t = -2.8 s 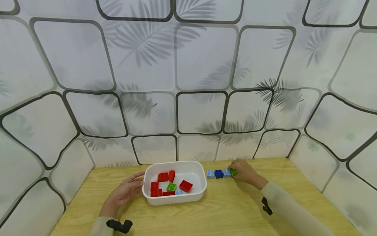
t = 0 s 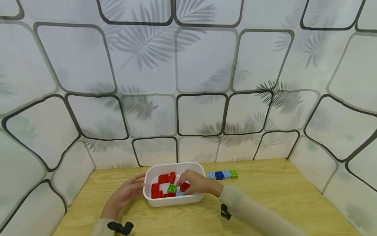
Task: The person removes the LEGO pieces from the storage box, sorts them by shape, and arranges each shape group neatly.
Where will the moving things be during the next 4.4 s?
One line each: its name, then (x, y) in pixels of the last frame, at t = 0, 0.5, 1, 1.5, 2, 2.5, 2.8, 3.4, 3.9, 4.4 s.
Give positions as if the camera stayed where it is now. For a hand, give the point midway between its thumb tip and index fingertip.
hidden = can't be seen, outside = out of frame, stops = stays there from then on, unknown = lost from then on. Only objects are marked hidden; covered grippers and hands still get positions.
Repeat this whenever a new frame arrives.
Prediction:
light blue square LEGO brick: (180, 193) (179, 193) (177, 190) (177, 190) (177, 187) (182, 177) (191, 173) (208, 169) (225, 167) (236, 167)
right hand: (180, 190) (178, 191) (178, 190) (177, 190) (177, 186) (182, 178) (191, 174) (209, 169) (225, 168) (237, 168)

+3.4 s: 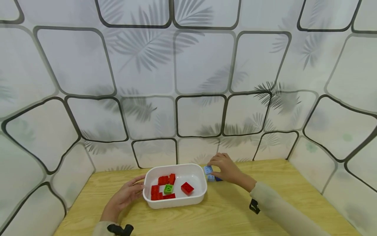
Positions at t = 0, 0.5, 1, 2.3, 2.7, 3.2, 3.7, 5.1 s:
light blue square LEGO brick: (208, 170) (225, 168) (236, 168) (241, 174) stops
right hand: (208, 170) (225, 169) (236, 169) (240, 175) (239, 175) (240, 174) (238, 172) (182, 177)

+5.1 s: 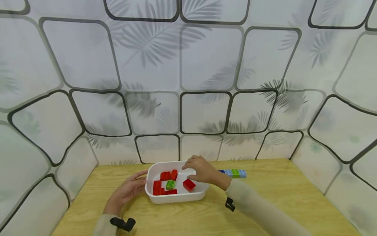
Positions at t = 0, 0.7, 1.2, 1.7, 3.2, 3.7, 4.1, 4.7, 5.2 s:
lime green square LEGO brick: (170, 185) (170, 185) (170, 185) (170, 186) (176, 179) (195, 168) (222, 162) (247, 165) (251, 172)
right hand: (185, 174) (173, 182) (169, 184) (169, 186) (177, 180) (195, 168) (222, 163) (248, 165) (252, 171)

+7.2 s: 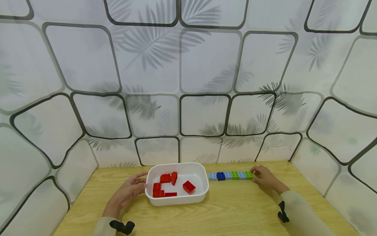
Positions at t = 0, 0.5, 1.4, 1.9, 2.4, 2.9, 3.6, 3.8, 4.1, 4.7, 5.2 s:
red rectangular LEGO brick: (189, 187) (189, 187) (189, 187) (189, 187) (189, 187) (189, 187) (188, 187) (187, 187) (186, 184) (185, 184) (187, 179)
right hand: (250, 176) (250, 176) (247, 172) (222, 163) (196, 172) (188, 181) (186, 189) (186, 189) (186, 186) (185, 185) (187, 180)

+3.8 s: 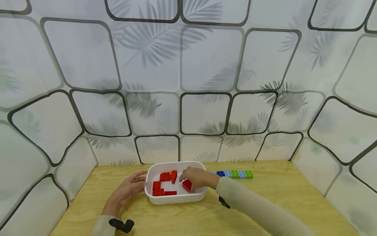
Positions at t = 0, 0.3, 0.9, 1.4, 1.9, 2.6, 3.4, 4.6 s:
red rectangular LEGO brick: (187, 186) (186, 182) (185, 182) (187, 178) (199, 172) (217, 184) (219, 189) (216, 187)
right hand: (186, 187) (186, 185) (185, 184) (187, 179) (200, 173) (218, 184) (220, 189) (217, 188)

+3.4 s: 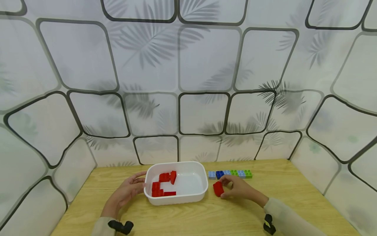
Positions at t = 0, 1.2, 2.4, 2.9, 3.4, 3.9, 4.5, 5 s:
right hand: (219, 189) (217, 188) (217, 183) (200, 167) (176, 170) (171, 175) (169, 177) (176, 178)

